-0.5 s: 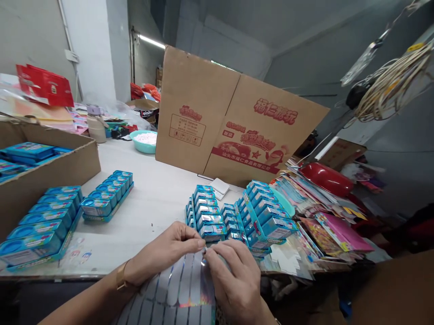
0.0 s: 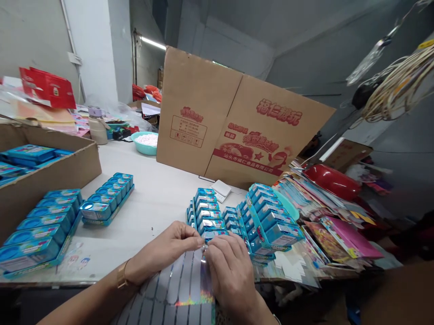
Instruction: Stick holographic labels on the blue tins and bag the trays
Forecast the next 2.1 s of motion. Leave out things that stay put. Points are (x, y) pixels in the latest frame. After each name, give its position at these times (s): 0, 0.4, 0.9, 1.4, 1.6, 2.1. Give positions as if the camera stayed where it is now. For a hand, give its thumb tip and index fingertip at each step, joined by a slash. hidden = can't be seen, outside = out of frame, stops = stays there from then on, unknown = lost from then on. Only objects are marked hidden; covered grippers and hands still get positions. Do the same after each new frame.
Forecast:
sheet of white and holographic label strips: (178, 292) (179, 283) (126, 232) (134, 204) stops
holographic label strip: hidden (211, 258) (225, 198) (202, 185) (201, 186) (202, 189)
left hand: (206, 241)/(199, 254) (203, 233)/(191, 247) (179, 183)/(175, 184) (199, 183)/(194, 194) (198, 185)/(193, 193) (199, 188)/(193, 196)
right hand: (214, 253)/(205, 255) (226, 250)/(220, 258) (233, 192)/(238, 190) (210, 180)/(213, 179) (209, 182)/(211, 181) (209, 187)/(208, 185)

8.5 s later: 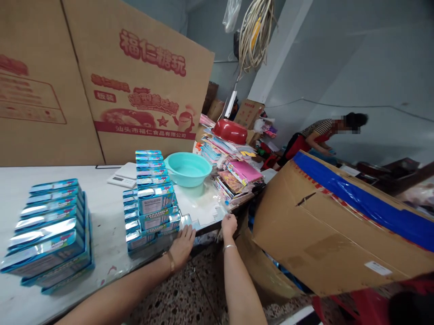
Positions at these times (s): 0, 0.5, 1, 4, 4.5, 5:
left hand: (187, 256)/(196, 231) (194, 250)/(199, 230) (207, 245)/(207, 222) unknown

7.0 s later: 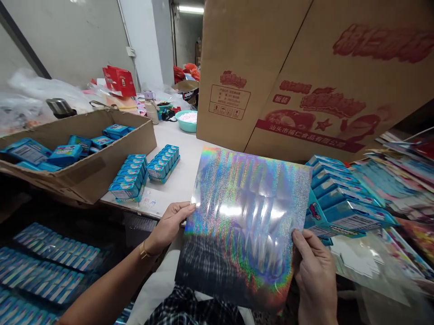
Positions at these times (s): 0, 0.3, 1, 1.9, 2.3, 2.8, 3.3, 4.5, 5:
shiny holographic sheet: (243, 226) (241, 226) (232, 241) (232, 246) (235, 241) (235, 249) (241, 226) (223, 246) (191, 265)
left hand: (197, 205)/(194, 222) (196, 207)/(193, 224) (198, 209)/(197, 217) (196, 227)/(201, 211) (194, 224)/(188, 196) (193, 222)/(193, 208) (191, 233)/(193, 214) (184, 227)/(181, 197) (147, 245)/(143, 217)
right hand: (292, 232)/(293, 237) (289, 234)/(289, 234) (278, 233)/(280, 241) (278, 235)/(280, 243) (291, 237)/(293, 245) (280, 245)/(303, 224) (281, 249)/(297, 230) (272, 246)/(277, 229) (232, 251)/(234, 231)

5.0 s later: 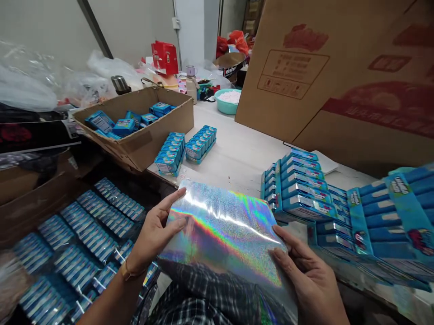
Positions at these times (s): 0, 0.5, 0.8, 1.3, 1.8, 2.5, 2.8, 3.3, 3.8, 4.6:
shiny holographic sheet: (227, 248) (210, 217) (216, 223) (216, 223) (213, 223) (212, 226) (206, 211) (220, 214) (221, 231) (215, 235)
left hand: (188, 217)/(183, 190) (177, 193)/(168, 178) (194, 203)/(197, 200) (190, 205)/(196, 200) (185, 204)/(191, 200) (184, 203)/(190, 200) (178, 198)/(178, 196) (192, 200)/(182, 168) (199, 211)/(198, 190) (214, 223)/(219, 227)
right hand: (275, 249)/(275, 228) (266, 235)/(261, 217) (259, 216)/(256, 207) (260, 214)/(257, 208) (257, 211)/(256, 204) (257, 211)/(255, 205) (260, 211)/(258, 202) (263, 202)/(281, 192) (258, 232)/(261, 215) (229, 231)/(226, 224)

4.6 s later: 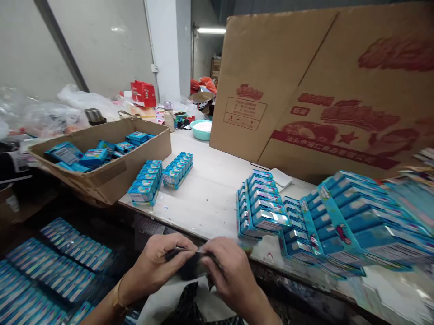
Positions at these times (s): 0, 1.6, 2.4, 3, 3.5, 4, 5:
shiny holographic sheet: (193, 265) hidden (217, 241) (235, 251) (241, 280) (256, 284) (244, 236)
tray of blue tins: (178, 170) (189, 168) (248, 193) (279, 185) stops
left hand: (192, 252)/(196, 255) (167, 199)/(175, 198) (231, 191)/(235, 198) (237, 192)/(238, 202) (255, 232)/(246, 254) (262, 233)/(246, 248) (245, 193)/(258, 203)
right hand: (207, 258)/(204, 251) (184, 181)/(203, 172) (238, 225)/(281, 213) (275, 248)/(310, 230) (264, 256)/(256, 235) (274, 259)/(265, 244) (300, 199)/(300, 208)

